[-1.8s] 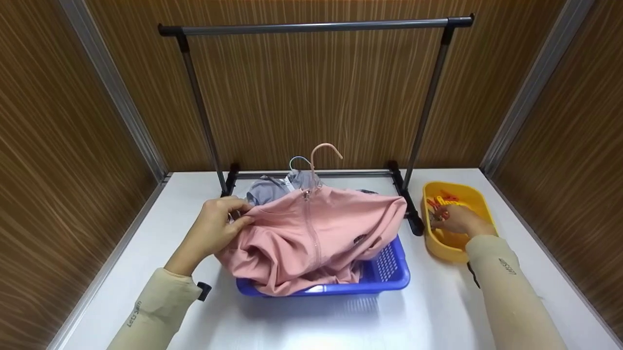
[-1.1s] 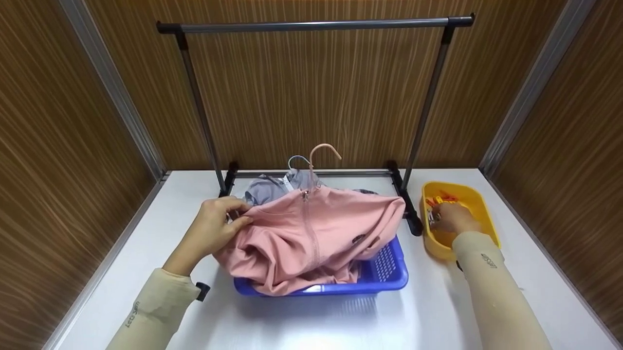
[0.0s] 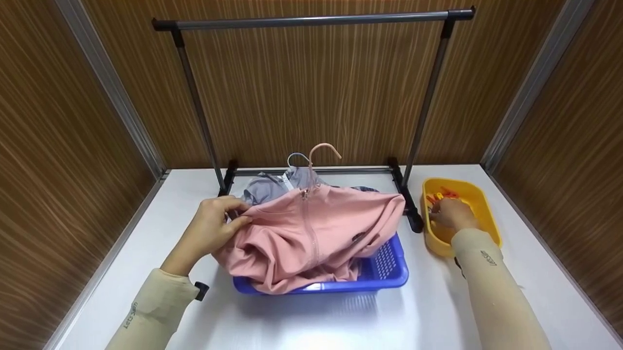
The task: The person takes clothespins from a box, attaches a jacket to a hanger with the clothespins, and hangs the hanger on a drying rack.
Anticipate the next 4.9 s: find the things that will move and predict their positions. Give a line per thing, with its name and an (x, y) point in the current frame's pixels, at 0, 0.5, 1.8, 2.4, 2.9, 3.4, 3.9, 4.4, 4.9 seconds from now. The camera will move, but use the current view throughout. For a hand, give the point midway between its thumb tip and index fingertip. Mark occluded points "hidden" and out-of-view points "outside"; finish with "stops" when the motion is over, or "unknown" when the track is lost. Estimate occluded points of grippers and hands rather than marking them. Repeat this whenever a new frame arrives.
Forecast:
gray clothespin: (434, 207) hidden (441, 202) (440, 198) (438, 199) (432, 197) (420, 189) (406, 187) (397, 186)

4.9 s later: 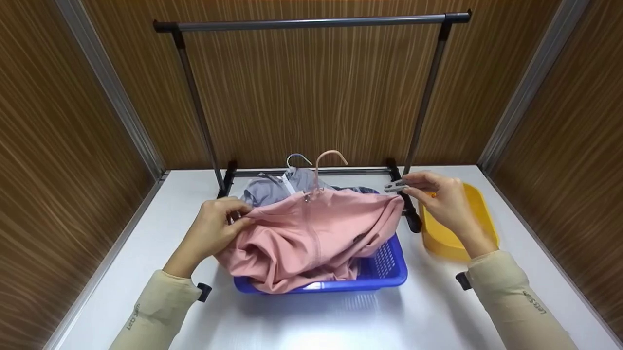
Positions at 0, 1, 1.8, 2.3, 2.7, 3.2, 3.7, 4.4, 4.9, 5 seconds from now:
gray clothespin: (396, 186) (380, 189) (377, 190) (378, 189) (376, 189) (372, 190) (369, 191) (364, 193) stops
right hand: (410, 183) (395, 186) (392, 187) (392, 187) (391, 187) (388, 187) (384, 187) (379, 190) stops

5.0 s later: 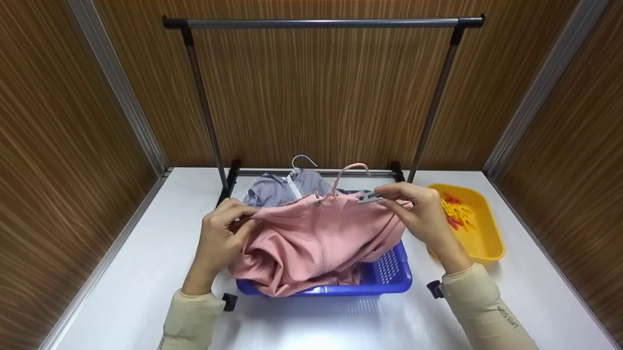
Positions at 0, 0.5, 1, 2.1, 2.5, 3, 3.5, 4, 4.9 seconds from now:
right hand: (383, 195) (379, 197) (379, 197) (420, 181) (439, 182) (438, 201) (436, 217) (438, 223) (441, 223)

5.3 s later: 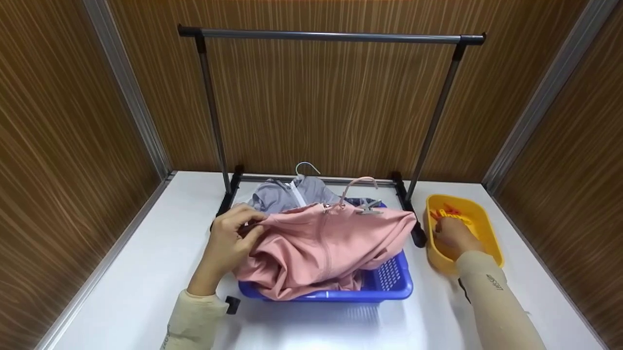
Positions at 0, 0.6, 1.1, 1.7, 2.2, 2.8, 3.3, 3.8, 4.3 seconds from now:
right hand: (439, 233) (437, 235) (439, 230) (439, 237) (439, 237) (438, 233) (436, 226) (442, 221) (446, 219)

